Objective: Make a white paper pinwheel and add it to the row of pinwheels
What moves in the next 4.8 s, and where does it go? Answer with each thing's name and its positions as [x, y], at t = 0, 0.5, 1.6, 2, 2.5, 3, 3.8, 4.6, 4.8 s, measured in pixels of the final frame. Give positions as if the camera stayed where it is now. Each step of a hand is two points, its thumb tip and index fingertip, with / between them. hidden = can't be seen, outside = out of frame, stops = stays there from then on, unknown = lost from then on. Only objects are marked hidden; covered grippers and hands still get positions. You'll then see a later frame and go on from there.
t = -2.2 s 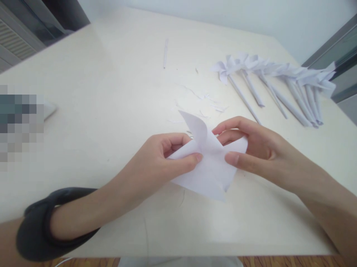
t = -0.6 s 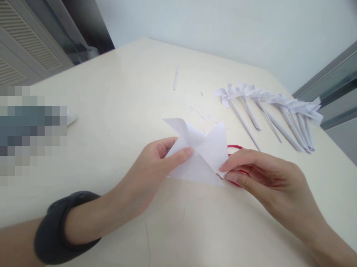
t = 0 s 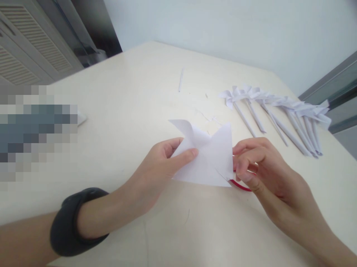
white paper pinwheel head: [202, 155] [202, 156] [210, 179] [209, 180] [210, 179] [209, 179] [211, 180] stops
left hand: [198, 152]/[204, 151] [198, 155]/[207, 147] [210, 176]/[212, 182] [209, 179]/[210, 184] [210, 180]/[205, 186] [209, 179]/[207, 186] [211, 180]/[210, 186] [214, 180]/[209, 188] [215, 179]/[212, 186]
right hand: [239, 174]/[239, 178] [237, 177]/[229, 175] [222, 185]/[224, 177] [219, 183]/[227, 175] [225, 180]/[236, 176] [221, 180]/[234, 177] [220, 179]/[230, 176] [224, 181]/[233, 175] [223, 181]/[234, 176]

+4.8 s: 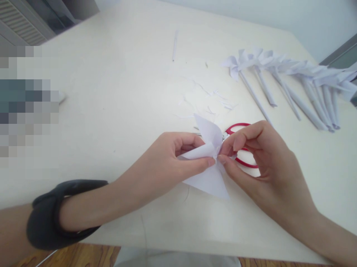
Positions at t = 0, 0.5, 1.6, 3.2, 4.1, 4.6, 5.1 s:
white paper pinwheel head: [213, 156] [211, 157] [212, 157] [209, 148] [210, 141] stops
left hand: [215, 157]/[212, 165] [210, 159]/[206, 164] [213, 158]/[208, 166] [212, 152]/[215, 158] [206, 149]/[210, 153] [211, 146]/[207, 155] [212, 151]/[210, 159]
right hand: [225, 159]/[239, 152] [225, 160]/[234, 155] [225, 162]/[236, 155] [224, 195]/[199, 194] [217, 173]/[214, 180] [216, 162]/[215, 160] [220, 157]/[221, 156]

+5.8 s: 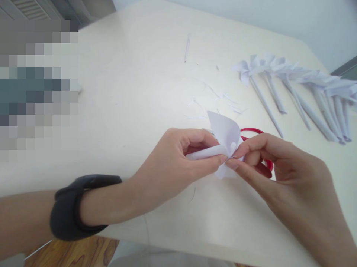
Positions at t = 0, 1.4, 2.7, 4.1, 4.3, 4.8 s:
white paper pinwheel head: [225, 146] [227, 151] [224, 158] [211, 127] [211, 139] [215, 158]
small thin pin: [217, 67] [217, 67] [217, 67] [215, 55] [220, 77] [234, 154]
left hand: [225, 156]/[222, 165] [229, 161]/[222, 167] [228, 160]/[224, 166] [207, 126]/[211, 132] [209, 135]/[212, 142] [211, 158]/[207, 162]
right hand: [231, 161]/[239, 161] [235, 164]/[240, 169] [234, 165]/[236, 172] [209, 53]/[208, 48] [223, 73]/[220, 73] [231, 153]/[235, 159]

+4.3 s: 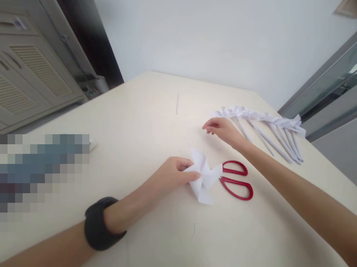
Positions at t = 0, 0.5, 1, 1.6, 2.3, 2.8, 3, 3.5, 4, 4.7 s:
white paper pinwheel head: [202, 177] [208, 192] [207, 196] stops
small thin pin: [203, 128] [216, 189] [207, 196] [205, 201] [205, 201] [207, 199] [206, 201] [206, 200] [204, 201] [209, 200]
left hand: [200, 175]/[204, 179] [204, 192]/[202, 197] [202, 195]/[197, 200] [201, 197]/[195, 203] [202, 195]/[199, 204] [202, 195]/[207, 204] [201, 195]/[205, 204] [200, 197]/[199, 204] [198, 198]/[201, 203] [203, 194]/[208, 201]
right hand: [205, 126]/[203, 124] [217, 187]/[220, 191] [215, 190]/[217, 194] [214, 200]/[217, 206] [214, 202]/[216, 206] [216, 198]/[217, 199] [215, 201]/[221, 206] [217, 201]/[217, 206] [214, 199]/[219, 208] [218, 197]/[219, 200]

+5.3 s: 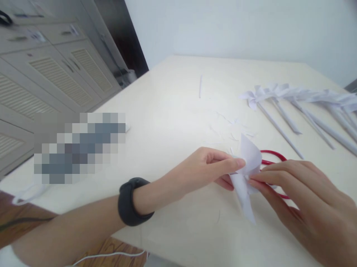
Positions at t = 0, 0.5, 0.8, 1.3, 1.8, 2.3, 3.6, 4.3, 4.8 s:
white paper pinwheel head: [245, 172] [254, 178] [248, 174] [251, 176] [243, 172] [241, 157] [241, 151] [238, 162] [244, 162]
rolled white paper stick: [200, 87] [200, 87] [200, 87] [200, 87] [200, 87] [200, 87] [200, 87] [197, 90] [198, 95]
left hand: [247, 164]/[252, 181] [262, 194]/[256, 180] [251, 177]/[243, 175] [245, 180]/[243, 179] [239, 170]/[235, 169] [221, 131]/[220, 130] [210, 101]/[210, 95] [195, 92]/[194, 87] [204, 94]/[202, 92]
right hand: [260, 183]/[255, 181] [269, 185]/[267, 185] [264, 192]/[259, 181] unknown

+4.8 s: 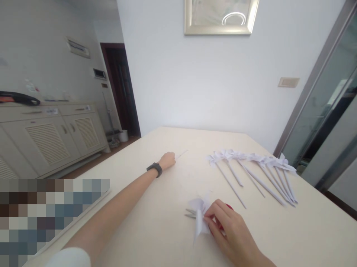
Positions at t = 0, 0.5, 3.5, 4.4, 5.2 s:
white paper pinwheel head: [199, 217] [217, 198] [219, 201] [221, 211] [219, 202]
rolled white paper stick: [177, 158] [177, 193] [196, 215] [188, 216] [162, 212]
left hand: [179, 160]/[179, 157] [174, 207]/[179, 206] [179, 243]/[186, 243] [177, 219]/[183, 226] [172, 196]/[179, 206]
right hand: [211, 218]/[208, 224] [223, 197]/[222, 200] [220, 203]/[224, 207] [218, 207]/[220, 211] [220, 204]/[221, 207]

